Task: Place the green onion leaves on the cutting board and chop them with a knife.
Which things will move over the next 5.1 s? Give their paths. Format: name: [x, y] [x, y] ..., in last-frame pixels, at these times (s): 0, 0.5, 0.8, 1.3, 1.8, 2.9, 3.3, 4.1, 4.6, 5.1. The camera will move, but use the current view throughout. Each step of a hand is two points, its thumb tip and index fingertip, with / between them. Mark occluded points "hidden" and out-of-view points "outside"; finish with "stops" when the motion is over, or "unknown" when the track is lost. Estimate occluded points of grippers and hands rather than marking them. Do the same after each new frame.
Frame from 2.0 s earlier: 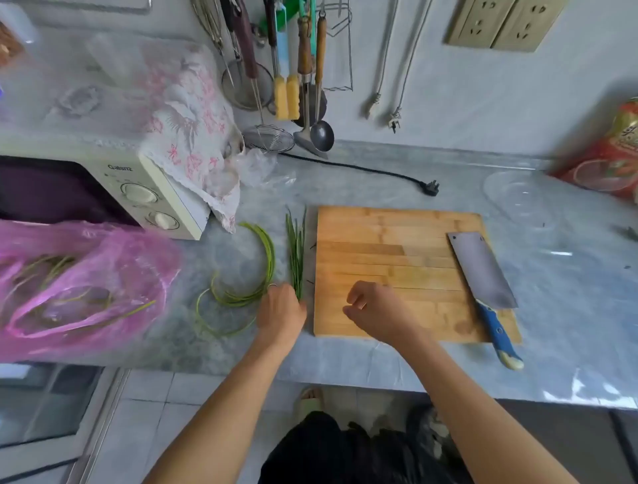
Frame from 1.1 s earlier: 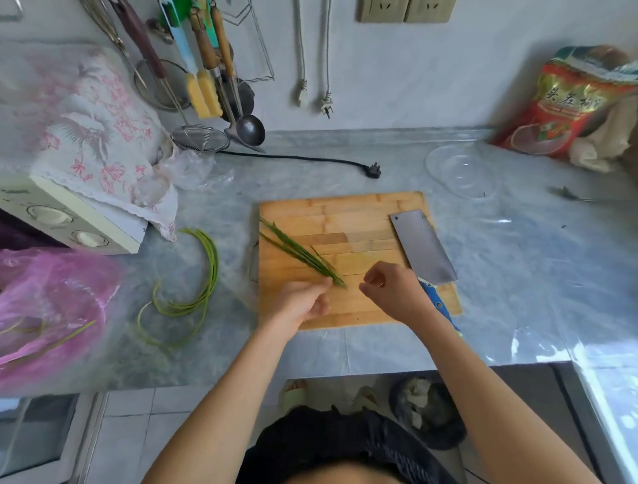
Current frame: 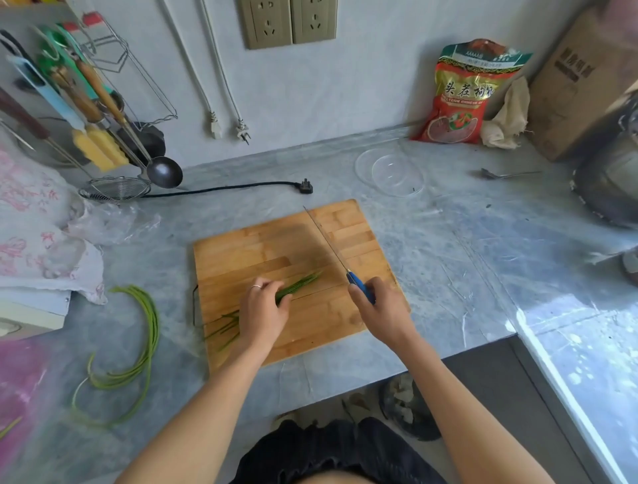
bunch of green onion leaves: [261, 303] [271, 296] [278, 294] [282, 296] [284, 293] [282, 297] stops
cleaver with blue handle: [337, 256] [334, 255] [348, 251] [345, 246] [341, 250] [336, 261] stops
left hand: [287, 293]/[281, 282] [293, 287]/[297, 279] [310, 281]/[303, 270] [313, 280]/[309, 270] [311, 273]/[314, 265] [321, 270]/[319, 269] [320, 267]/[321, 265] [316, 271]/[322, 270] [312, 273]/[319, 265] [313, 276]/[320, 265]
right hand: [355, 285]/[364, 298] [355, 282]/[361, 299] [367, 281]/[376, 300] [362, 273]/[367, 289] [362, 274]/[363, 286] [355, 277]/[372, 305] [356, 275]/[373, 304] [354, 273]/[370, 301] [354, 273]/[374, 304] [354, 278]/[375, 306]

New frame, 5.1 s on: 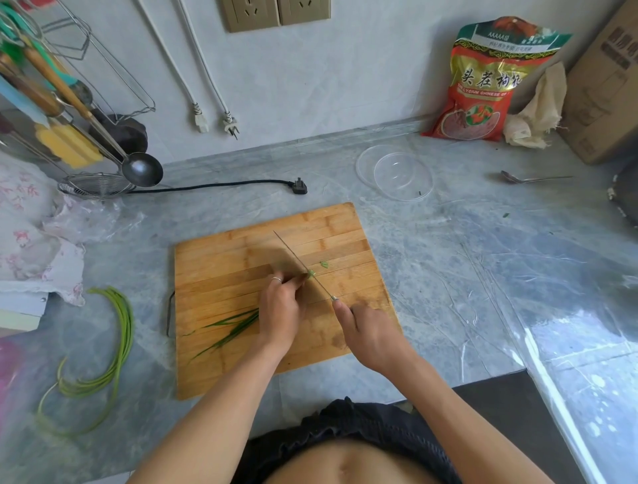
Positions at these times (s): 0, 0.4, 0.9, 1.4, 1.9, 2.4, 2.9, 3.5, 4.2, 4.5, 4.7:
cleaver with blue handle: [315, 278] [322, 262] [311, 280] [311, 279] [306, 275] [311, 276] [315, 267] [309, 282] [296, 284] [296, 279] [302, 281]
left hand: [297, 289]/[306, 277] [298, 290]/[308, 272] [294, 290]/[306, 275] [296, 288]/[306, 278] [294, 290]/[306, 279] [293, 290]/[304, 284] [291, 291]/[301, 286] [292, 289]/[302, 282] [290, 288]/[297, 287] stops
right hand: [335, 300]/[357, 333] [340, 285]/[362, 318] [334, 302]/[355, 332] [334, 302]/[350, 330] [324, 297]/[343, 329] [328, 298]/[344, 332] [333, 289]/[354, 324] [329, 302]/[352, 338] [314, 306]/[333, 336] [314, 302]/[327, 332] [322, 303]/[336, 340]

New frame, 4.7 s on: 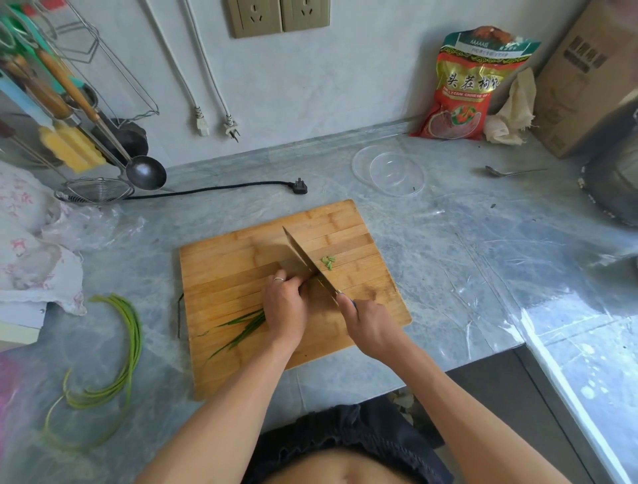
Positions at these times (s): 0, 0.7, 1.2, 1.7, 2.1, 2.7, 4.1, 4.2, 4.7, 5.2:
cleaver with blue handle: [317, 272] [314, 281] [312, 284] [310, 285] [319, 269] [310, 283] [299, 281] [305, 285] [321, 269] [311, 285]
right hand: [338, 291]/[353, 327] [335, 301]/[359, 333] [332, 305]/[355, 335] [330, 306]/[351, 335] [337, 288]/[353, 323] [331, 302]/[357, 335] [316, 302]/[338, 332] [324, 308]/[345, 339] [341, 290]/[361, 328] [333, 307]/[359, 338]

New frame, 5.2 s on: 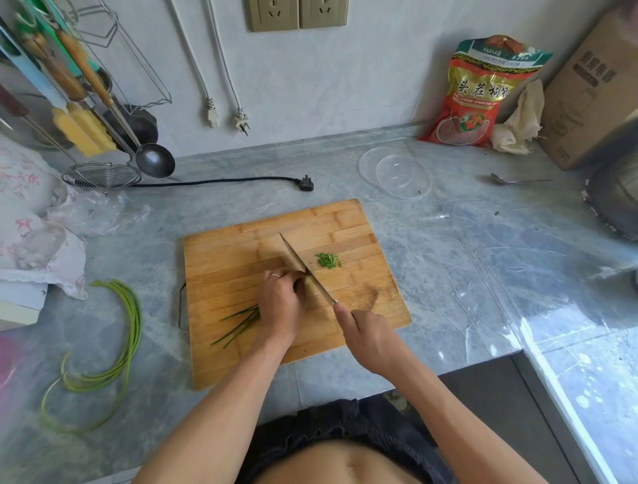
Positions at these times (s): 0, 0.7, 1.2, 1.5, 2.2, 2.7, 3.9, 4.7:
left hand: [298, 282]/[305, 277] [296, 283]/[300, 283] [294, 290]/[301, 281] [291, 293]/[301, 281] [296, 284]/[299, 283] [292, 286]/[298, 284] [287, 289]/[296, 287] [292, 283]/[298, 279]
right hand: [336, 304]/[360, 336] [322, 303]/[342, 332] [329, 307]/[348, 335] [330, 296]/[348, 328] [328, 307]/[353, 340] [327, 311]/[353, 342] [322, 305]/[337, 332] [330, 304]/[352, 337]

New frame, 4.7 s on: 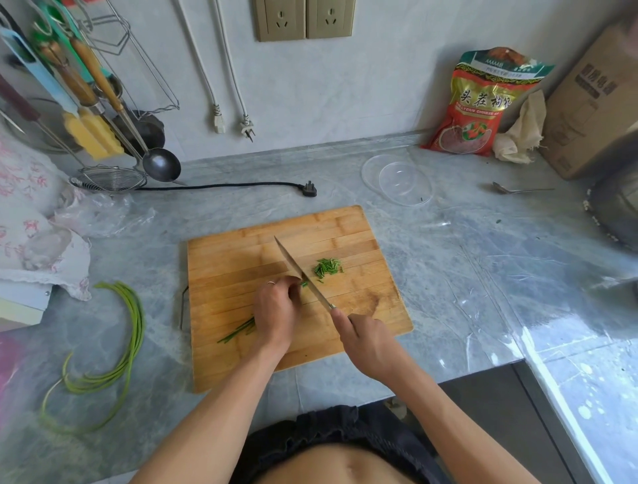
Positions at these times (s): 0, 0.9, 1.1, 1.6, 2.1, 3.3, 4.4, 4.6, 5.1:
cleaver with blue handle: [312, 286] [307, 288] [299, 281] [306, 285] [324, 269] [312, 288] [316, 275] [321, 271] [311, 289]
right hand: [332, 309]/[353, 343] [324, 311]/[338, 342] [315, 305]/[328, 332] [322, 308]/[340, 339] [339, 289]/[348, 325] [328, 312]/[351, 344] [334, 297]/[348, 331] [337, 292]/[352, 328] [330, 311]/[356, 343]

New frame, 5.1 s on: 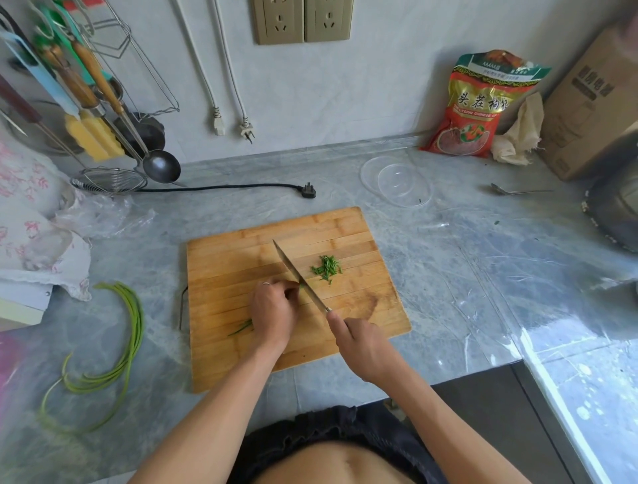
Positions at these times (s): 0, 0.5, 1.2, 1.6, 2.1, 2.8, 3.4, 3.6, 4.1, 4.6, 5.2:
cleaver with blue handle: [309, 289] [306, 291] [301, 287] [303, 284] [303, 286] [297, 272] [296, 265] [293, 266] [289, 263] [285, 243] [290, 267]
left hand: [294, 290]/[299, 288] [288, 293]/[294, 290] [289, 296]/[291, 299] [290, 291]/[295, 289] [287, 294]/[294, 296] [294, 290]/[296, 293] [293, 291]/[295, 292] [293, 291]/[298, 290] [292, 290]/[298, 290] [293, 292]/[296, 289] [285, 296]/[286, 291]
right hand: [328, 311]/[354, 344] [328, 312]/[344, 340] [318, 313]/[334, 343] [320, 304]/[336, 338] [319, 312]/[331, 341] [315, 291]/[330, 323] [314, 278]/[322, 316] [311, 278]/[319, 315] [307, 282]/[319, 314] [300, 258]/[308, 293] [311, 276]/[318, 313]

